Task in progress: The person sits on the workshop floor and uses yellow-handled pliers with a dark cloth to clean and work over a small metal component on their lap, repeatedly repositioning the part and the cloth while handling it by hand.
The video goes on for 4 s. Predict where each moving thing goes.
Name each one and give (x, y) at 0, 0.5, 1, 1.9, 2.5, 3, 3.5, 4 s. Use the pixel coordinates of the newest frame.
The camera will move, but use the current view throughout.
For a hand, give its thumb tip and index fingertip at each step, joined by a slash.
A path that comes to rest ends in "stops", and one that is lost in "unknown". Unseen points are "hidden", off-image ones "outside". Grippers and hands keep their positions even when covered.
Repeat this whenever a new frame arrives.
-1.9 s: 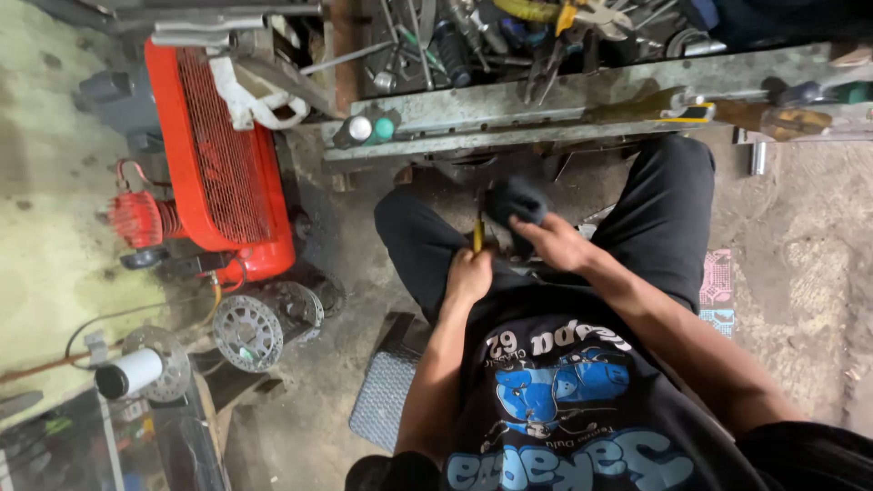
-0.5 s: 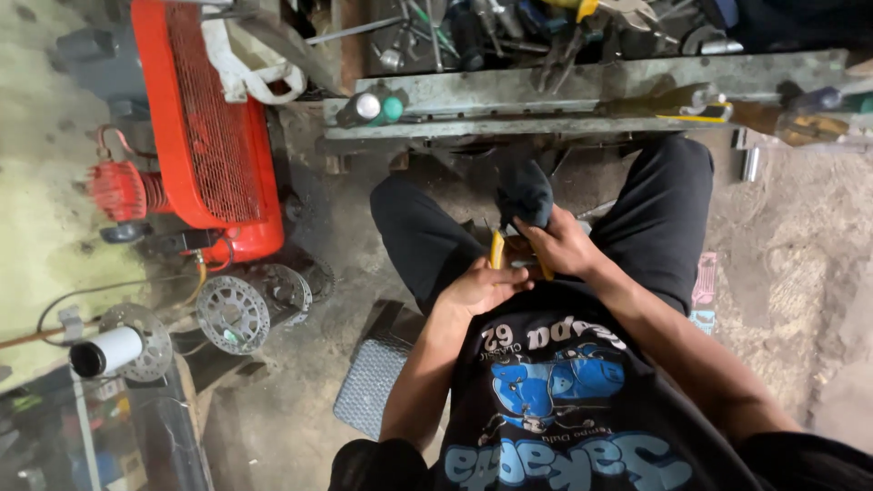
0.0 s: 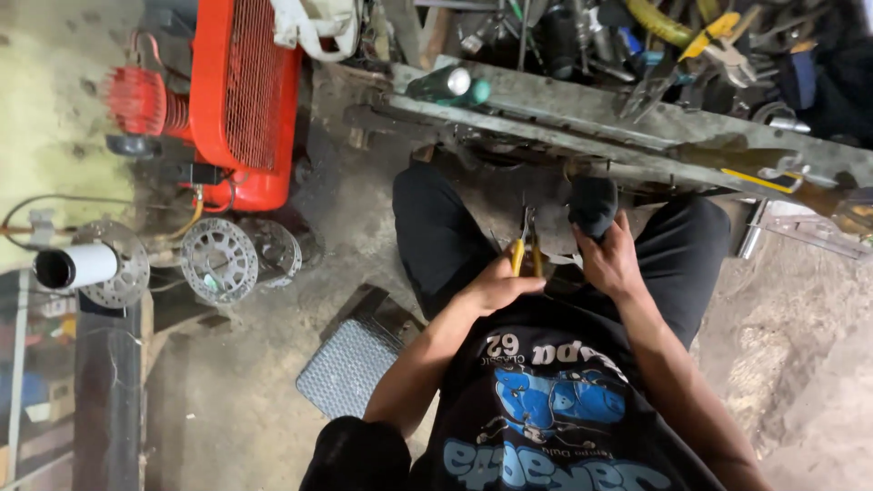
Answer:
yellow-handled pliers: (527, 250) (530, 243) (531, 234) (532, 235) (500, 207) (524, 230) (521, 220) (540, 220)
dark blue-grey cloth: (592, 206) (552, 248) (550, 230) (552, 229) (570, 196) (561, 195) (587, 177) (563, 189)
left hand: (541, 284)/(540, 252) (519, 243)/(511, 238) (518, 236)/(510, 228) (522, 250)/(511, 225) (518, 228)/(511, 225) (534, 239)/(531, 244) (529, 233)/(530, 237) (547, 239)/(532, 229)
right hand: (577, 230)/(577, 218) (564, 224)/(544, 229) (566, 210)/(541, 214) (568, 210)/(538, 215) (571, 208)/(558, 209) (566, 231)/(561, 196) (579, 207)/(586, 183) (562, 206)/(550, 205)

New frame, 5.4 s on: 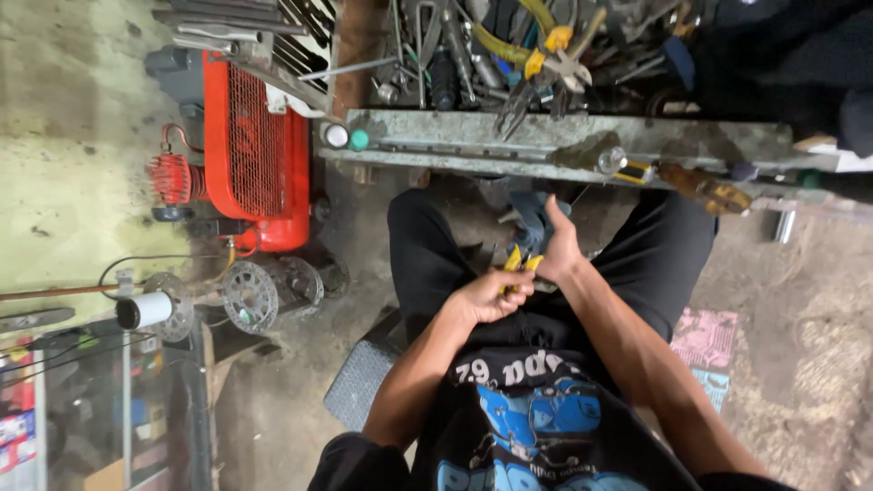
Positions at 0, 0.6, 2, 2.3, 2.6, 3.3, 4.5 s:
yellow-handled pliers: (522, 263) (543, 257) hidden hidden (481, 217) (457, 249) hidden
dark blue-grey cloth: (532, 218) (553, 218) (514, 231) (509, 227) (534, 220) (480, 211) (482, 248)
left hand: (529, 275)/(529, 274) (545, 273)/(530, 263) (497, 229)/(485, 240) (497, 232)/(481, 232) (472, 205)/(482, 222) (441, 233)/(468, 254) (461, 253)/(449, 254)
right hand: (555, 197)/(522, 210) (570, 194)/(558, 203) (528, 208)/(507, 226) (525, 203)/(498, 213) (546, 210)/(531, 217) (477, 235)/(481, 219) (518, 214)/(479, 221)

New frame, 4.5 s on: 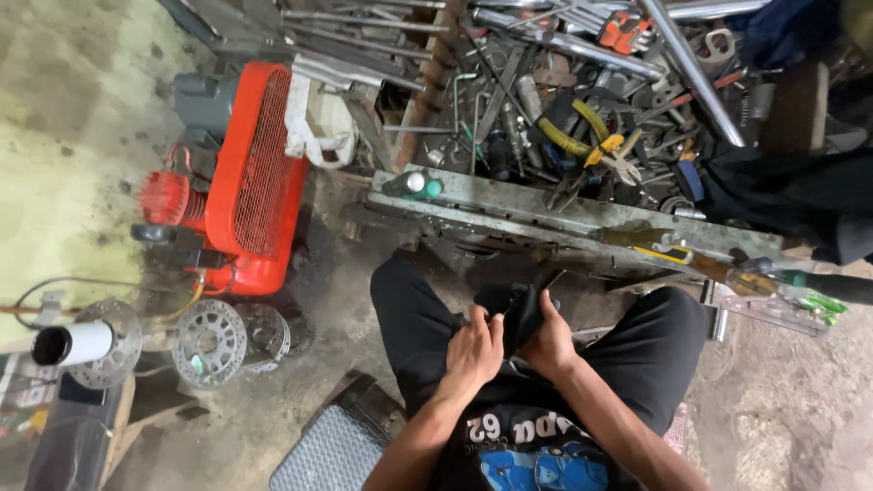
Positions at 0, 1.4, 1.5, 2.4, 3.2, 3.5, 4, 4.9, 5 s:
yellow-handled pliers: hidden (509, 346) (511, 345) (484, 319) (487, 355) (503, 303) (482, 305) (499, 319) (496, 321)
dark blue-grey cloth: (513, 314) (545, 303) (546, 303) (538, 275) (513, 323) (529, 309) (522, 320) (522, 306) (521, 308)
left hand: (499, 316)/(483, 316) (501, 324)/(514, 349) (502, 324)/(513, 347) (473, 303)/(476, 312) (495, 333)/(494, 340) (485, 319)/(490, 311) (449, 301)/(455, 294) (468, 296)/(472, 299) (465, 296)/(470, 298)
right hand: (549, 286)/(511, 288) (571, 275)/(533, 274) (575, 273)/(546, 276) (535, 289)/(529, 301) (506, 327)/(517, 332) (529, 298)/(533, 316) (541, 297)/(524, 313) (557, 300)/(518, 286) (551, 316)/(513, 295)

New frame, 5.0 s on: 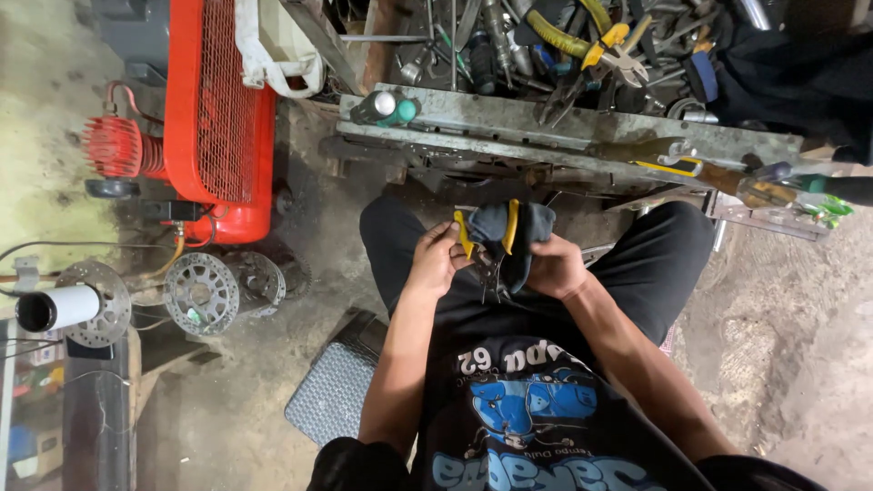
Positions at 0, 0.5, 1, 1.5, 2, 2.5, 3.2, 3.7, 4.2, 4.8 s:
yellow-handled pliers: (490, 250) (495, 251) (474, 235) (471, 233) (488, 254) (487, 252) (490, 252) (499, 250) (468, 289) (461, 287)
dark blue-grey cloth: (516, 235) (518, 235) (528, 233) (509, 222) (514, 226) (518, 221) (525, 230) (541, 229) (506, 227) (507, 232)
left hand: (455, 225)/(461, 227) (460, 229)/(471, 231) (433, 220)/(440, 216) (444, 223)/(443, 213) (471, 232)/(477, 225) (470, 228)/(471, 221) (475, 228)/(475, 222) (491, 228)/(490, 218) (465, 249)/(456, 237) (479, 261)/(488, 262)
right hand: (548, 241)/(507, 221) (520, 249)/(509, 226) (521, 244)/(518, 231) (529, 234)/(514, 247) (511, 227)/(510, 225) (533, 206)/(516, 205) (550, 218)/(522, 202) (562, 219)/(539, 209) (509, 243)/(511, 222) (495, 264)/(498, 244)

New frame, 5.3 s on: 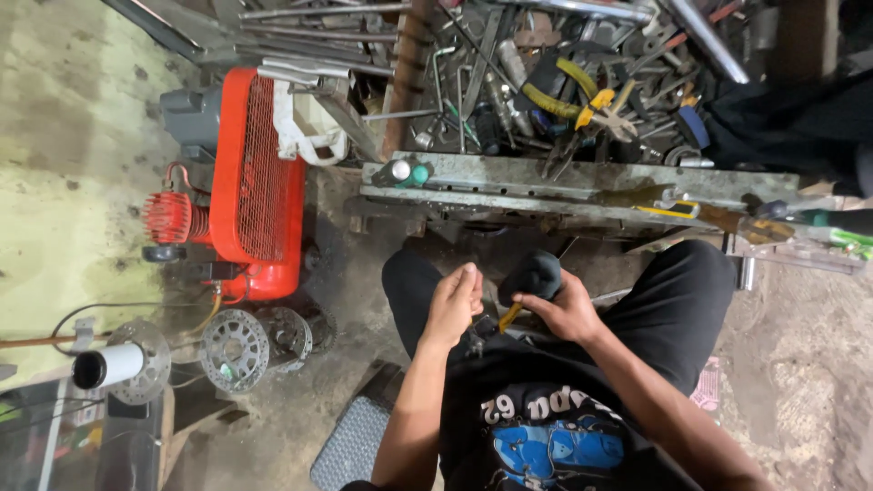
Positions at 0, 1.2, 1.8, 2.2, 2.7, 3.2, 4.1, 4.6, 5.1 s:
yellow-handled pliers: (490, 321) (487, 291) (488, 289) (509, 317) (495, 316) (495, 324) (515, 325) (518, 312) (516, 291)
dark blue-grey cloth: (531, 278) (547, 260) (510, 285) (528, 258) (515, 283) (527, 286) (531, 279) (541, 258) (531, 260)
left hand: (470, 267)/(475, 290) (449, 255)/(462, 279) (446, 252)/(460, 276) (470, 265)/(477, 291) (471, 262)/(475, 292) (482, 260)/(477, 288) (498, 258)/(499, 283) (489, 250)/(494, 271) (524, 240)/(516, 260)
right hand: (515, 304)/(520, 291) (570, 245)/(554, 247) (510, 290)/(501, 286) (537, 248)/(529, 248) (523, 270)/(515, 271) (530, 273)/(532, 277) (539, 263)/(523, 266) (551, 239)/(528, 252) (525, 248)/(524, 248)

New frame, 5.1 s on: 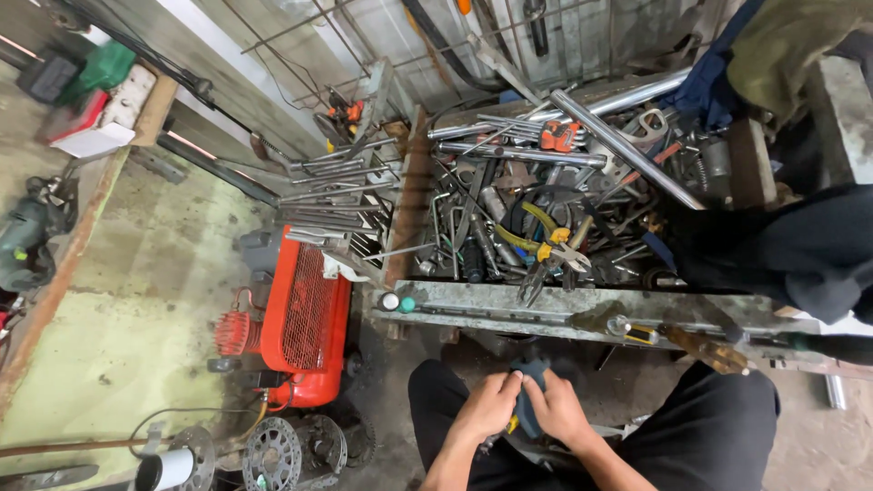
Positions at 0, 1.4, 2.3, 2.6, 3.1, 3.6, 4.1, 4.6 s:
yellow-handled pliers: (511, 426) (462, 386) (457, 396) (467, 390) (467, 382) (462, 375) (465, 371) (473, 379)
dark blue-grey cloth: (532, 391) (493, 410) (494, 421) (486, 417) (485, 412) (505, 409) (497, 403) (524, 401)
left hand: (517, 372)/(513, 392) (433, 357)/(446, 373) (414, 361)/(425, 384) (425, 362)/(435, 386) (436, 355)/(444, 383) (419, 360)/(433, 382) (433, 370)/(450, 391) (432, 380)/(450, 400)
right hand: (524, 380)/(526, 378) (496, 425)/(494, 400) (499, 432)/(494, 419) (492, 436)/(483, 419) (488, 435)/(483, 416) (504, 416)/(501, 406) (489, 413)/(490, 398) (522, 386)/(515, 391)

